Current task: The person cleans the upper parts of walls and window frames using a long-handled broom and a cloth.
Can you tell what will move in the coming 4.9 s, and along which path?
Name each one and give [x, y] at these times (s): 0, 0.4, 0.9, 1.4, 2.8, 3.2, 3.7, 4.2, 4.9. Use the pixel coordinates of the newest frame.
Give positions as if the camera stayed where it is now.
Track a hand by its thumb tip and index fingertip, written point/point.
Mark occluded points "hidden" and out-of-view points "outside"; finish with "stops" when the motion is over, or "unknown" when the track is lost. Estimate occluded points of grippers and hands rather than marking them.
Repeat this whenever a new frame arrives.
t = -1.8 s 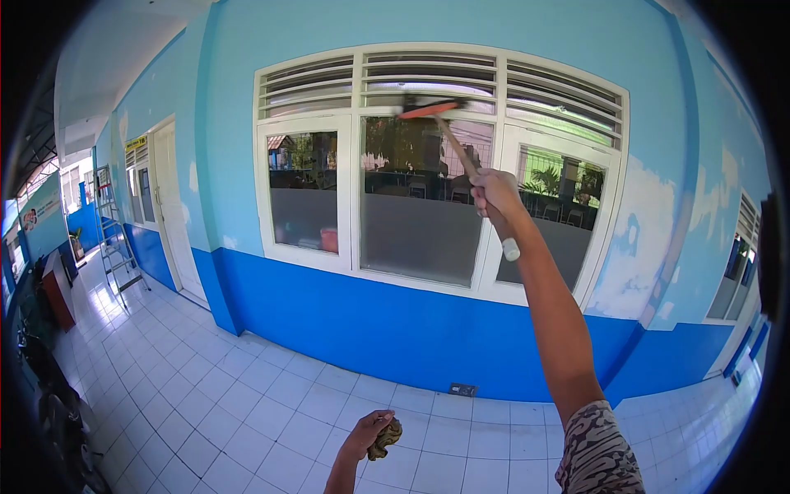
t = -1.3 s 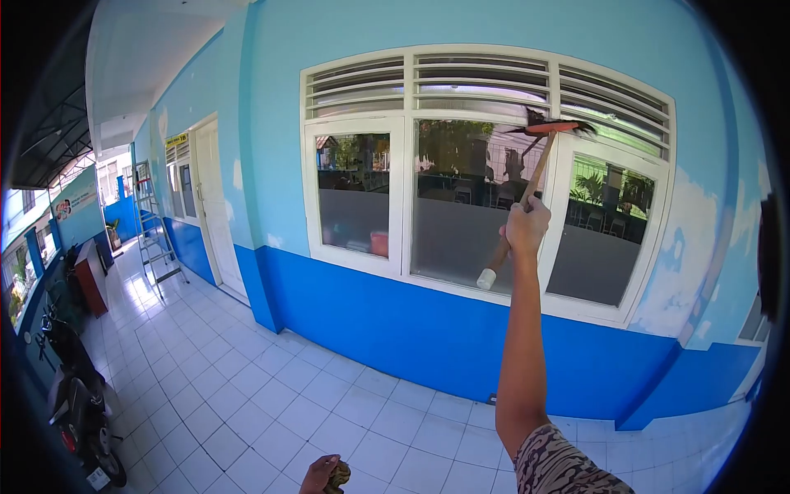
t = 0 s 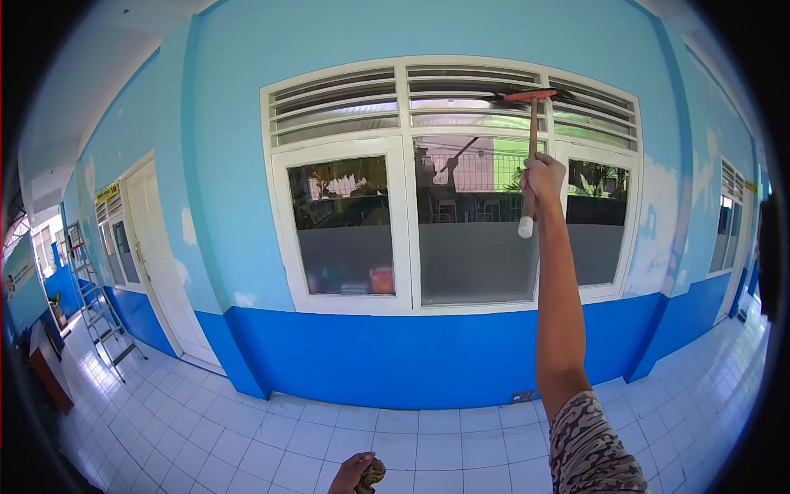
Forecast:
long-handled broom with orange head and black bristles: [533, 146] [509, 94] [476, 81] [431, 89] [266, 169] [224, 179] [265, 135] [225, 176] [280, 375]
crumpled olive-yellow cloth: [372, 474] [357, 478] [348, 467] [336, 462] [244, 432] [242, 398] hidden hidden [213, 419]
left hand: [371, 456]/[376, 457] [351, 459]/[359, 460] [343, 448]/[351, 449] [327, 441]/[330, 458] [236, 417]/[243, 430] [236, 384]/[241, 394] [195, 402]/[198, 413] [196, 409]/[198, 420] [211, 405]/[221, 411]
right hand: [527, 157]/[528, 155] [520, 103]/[521, 107] [503, 96]/[502, 104] [468, 95]/[466, 106] [253, 191]/[264, 181] [235, 193]/[240, 187] [257, 153]/[270, 145] [231, 192]/[239, 184] [291, 382]/[294, 379]

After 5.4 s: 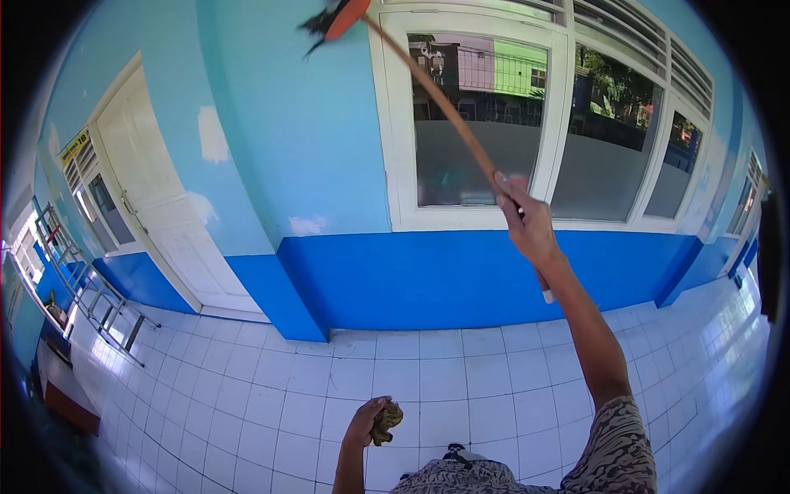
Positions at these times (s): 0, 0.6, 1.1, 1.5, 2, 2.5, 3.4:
long-handled broom with orange head and black bristles: [457, 122] [515, 317] [568, 304] [564, 315] [619, 316] [656, 300] [690, 285]
crumpled olive-yellow cloth: [386, 421] [401, 416] [469, 399] [514, 392] [586, 365] [619, 358] [667, 305]
left hand: [381, 399]/[390, 401] [398, 394]/[405, 397] [473, 369]/[483, 379] [521, 359]/[524, 370] [591, 336]/[590, 349] [625, 328]/[623, 346] [668, 283]/[667, 298]
right hand: [502, 205]/[497, 183] [540, 362]/[538, 354] [567, 355]/[569, 347] [576, 366]/[574, 358] [629, 357]/[624, 352] [662, 329]/[658, 325] [707, 319]/[703, 316]

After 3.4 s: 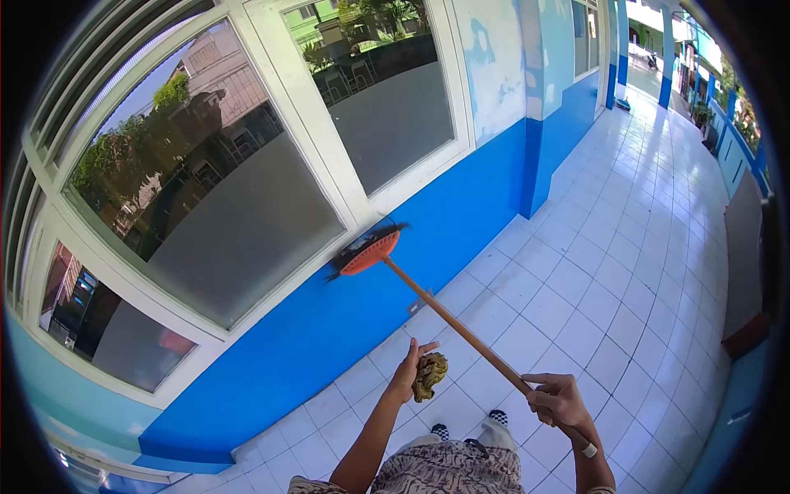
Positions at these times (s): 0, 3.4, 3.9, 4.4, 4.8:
long-handled broom with orange head and black bristles: [463, 331] hidden [96, 474] outside hidden
crumpled olive-yellow cloth: [430, 374] hidden hidden hidden outside
left hand: [413, 340]/[439, 346] outside unknown

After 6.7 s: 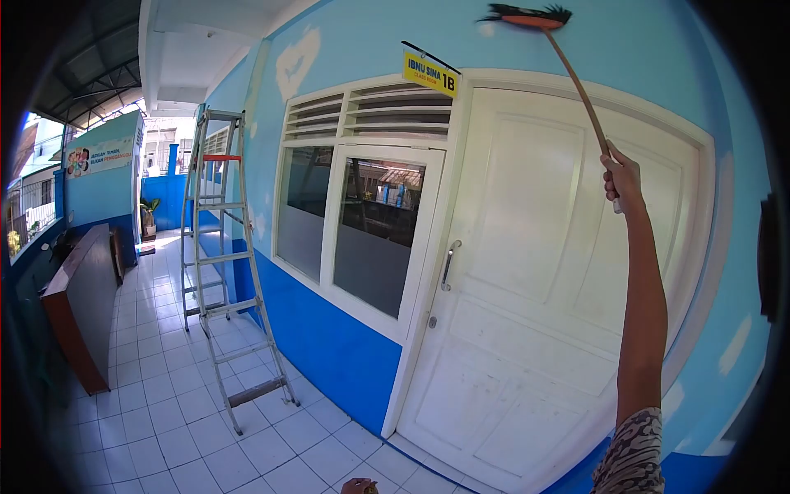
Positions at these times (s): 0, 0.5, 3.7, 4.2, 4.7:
long-handled broom with orange head and black bristles: [588, 105] [603, 100] hidden hidden [325, 98]
left hand: [367, 476]/[363, 493] [297, 437]/[301, 443] unknown
right hand: [604, 157]/[606, 142] [616, 154]/[623, 142] unknown

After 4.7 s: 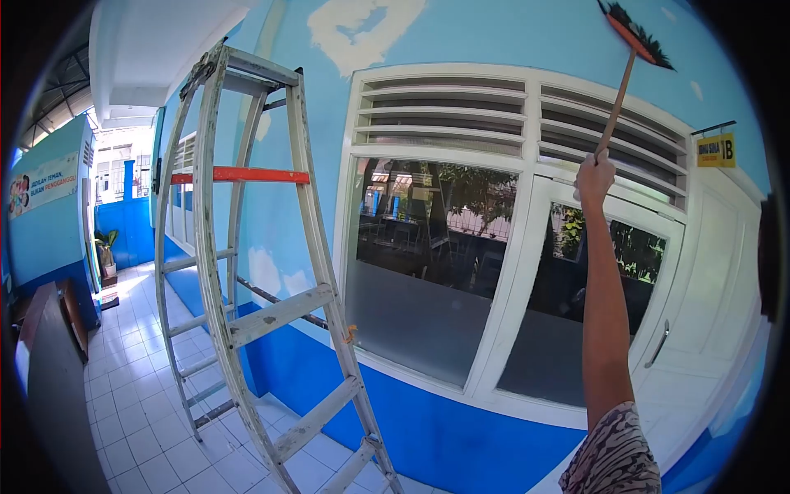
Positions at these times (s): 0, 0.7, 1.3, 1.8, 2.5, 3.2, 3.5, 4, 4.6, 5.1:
long-handled broom with orange head and black bristles: [617, 107] [643, 247] [633, 345] [697, 425] [585, 493] outside [350, 473] outside outside outside
crumpled olive-yellow cloth: hidden [466, 447] outside outside hidden hidden hidden outside outside outside
left hand: [348, 492]/outside [475, 420]/[481, 416] outside outside outside unknown
right hand: [590, 155]/[601, 148] [684, 362]/[677, 340] [637, 459]/[648, 426] outside/[648, 477] outside outside outside outside unknown

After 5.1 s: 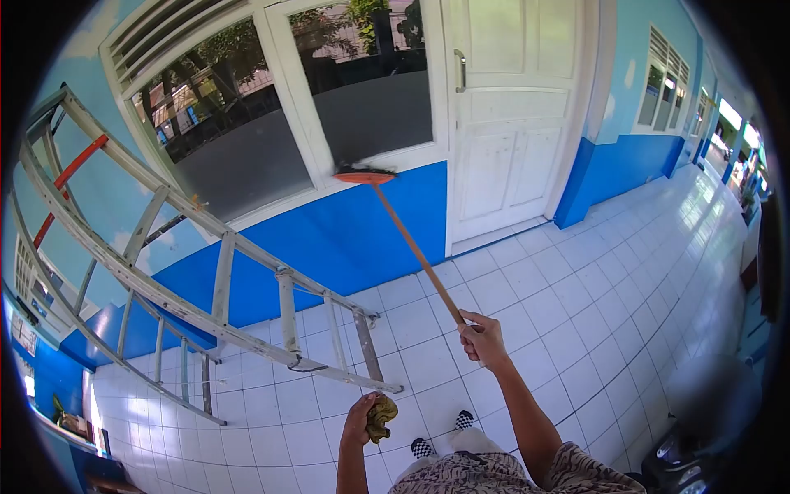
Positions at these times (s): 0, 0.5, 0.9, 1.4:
long-handled broom with orange head and black bristles: [417, 252] [523, 375] [644, 386] [687, 357]
crumpled olive-yellow cloth: [381, 417] [464, 408] [588, 382] [668, 343]
left hand: [370, 394]/[381, 395] [468, 385]/[474, 390] [598, 364]/[597, 370] [680, 336]/[674, 343]
right hand: [461, 328]/[459, 314] [543, 416]/[540, 408] [633, 400]/[629, 398] [698, 345]/[692, 344]

